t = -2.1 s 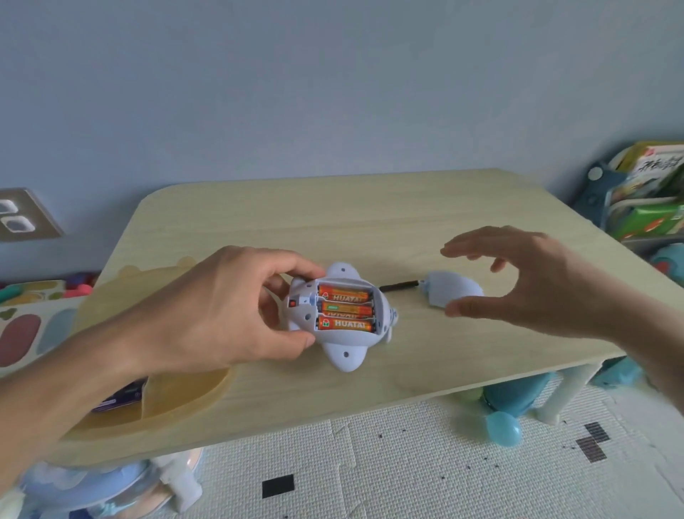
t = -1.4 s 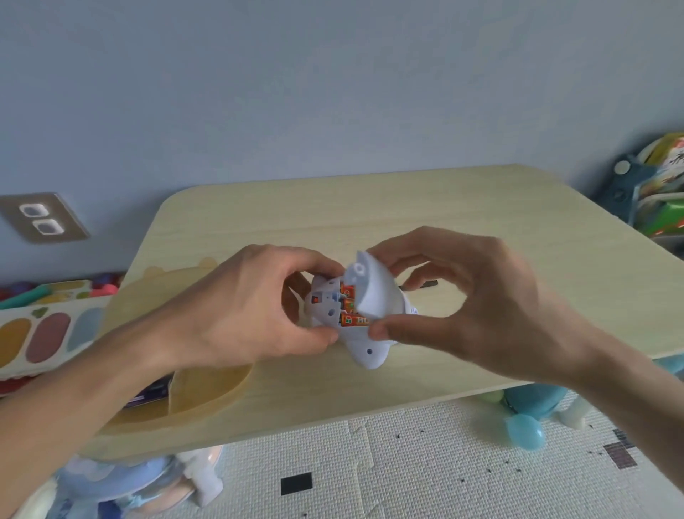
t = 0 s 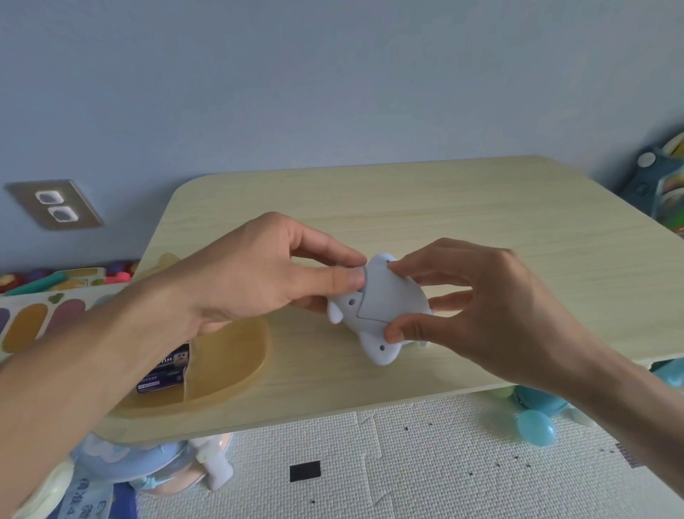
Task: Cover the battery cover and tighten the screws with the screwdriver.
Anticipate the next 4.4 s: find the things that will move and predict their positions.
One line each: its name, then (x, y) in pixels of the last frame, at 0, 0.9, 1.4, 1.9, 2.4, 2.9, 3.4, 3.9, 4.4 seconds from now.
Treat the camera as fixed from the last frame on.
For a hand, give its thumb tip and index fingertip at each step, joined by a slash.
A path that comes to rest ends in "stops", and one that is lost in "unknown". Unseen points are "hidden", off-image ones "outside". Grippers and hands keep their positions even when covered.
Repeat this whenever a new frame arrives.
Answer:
pale blue toy airplane: (377, 311) (364, 305) (364, 305) (367, 304) (370, 301) (368, 298) (372, 299) stops
pale blue battery cover: (391, 297) (378, 301) (380, 304) (383, 303) (384, 301) (384, 298) (387, 299) stops
small black screwdriver: hidden (431, 280) (404, 263) (404, 261) (404, 266) (407, 262) (407, 264) (408, 264) (415, 258)
left hand: (358, 277)/(367, 270) (341, 323)/(352, 265) (348, 323)/(360, 263) (350, 319)/(365, 262) (348, 315)/(363, 260) (352, 310)/(364, 256) (355, 312)/(369, 258) (355, 311)/(369, 262) (359, 315)/(371, 265)
right hand: (391, 337)/(389, 272) (446, 279)/(442, 279) (449, 261)/(437, 252) (443, 259)/(429, 250) (420, 241)/(439, 275) (424, 269)/(418, 265) (422, 259)/(428, 258) (414, 259)/(421, 259) (437, 240)/(444, 287)

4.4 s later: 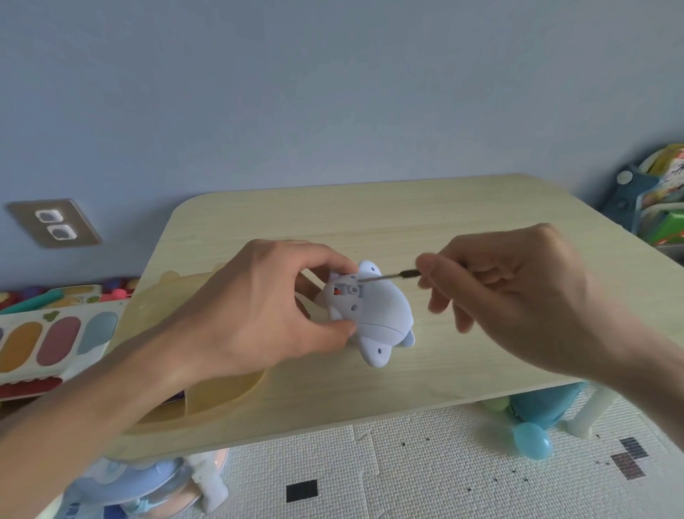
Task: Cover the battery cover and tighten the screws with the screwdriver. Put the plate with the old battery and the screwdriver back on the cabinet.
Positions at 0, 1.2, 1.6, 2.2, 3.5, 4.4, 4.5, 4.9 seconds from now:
pale blue toy airplane: (370, 312) (378, 327) stops
small black screwdriver: (407, 274) (450, 305) (450, 305) hidden hidden (450, 299) (449, 295) (419, 163)
yellow bear-faced box with old batteries: (197, 392) (197, 392) (197, 392) (207, 367) (204, 351) (280, 285) (280, 283) (288, 199)
left hand: (355, 329)/(366, 280) (338, 350)/(331, 275) (160, 332)/(179, 265) (141, 330)/(163, 279) (179, 395)/(207, 305) (281, 320)/(277, 249) (280, 318)/(278, 252) (292, 237)/(286, 172)
right hand: (427, 257)/(435, 300) (465, 299)/(457, 292) (303, 270)/(296, 248) (253, 300)/(241, 264) (221, 386)/(230, 304) (452, 315)/(454, 301) (452, 304)/(460, 302) (425, 205)/(426, 204)

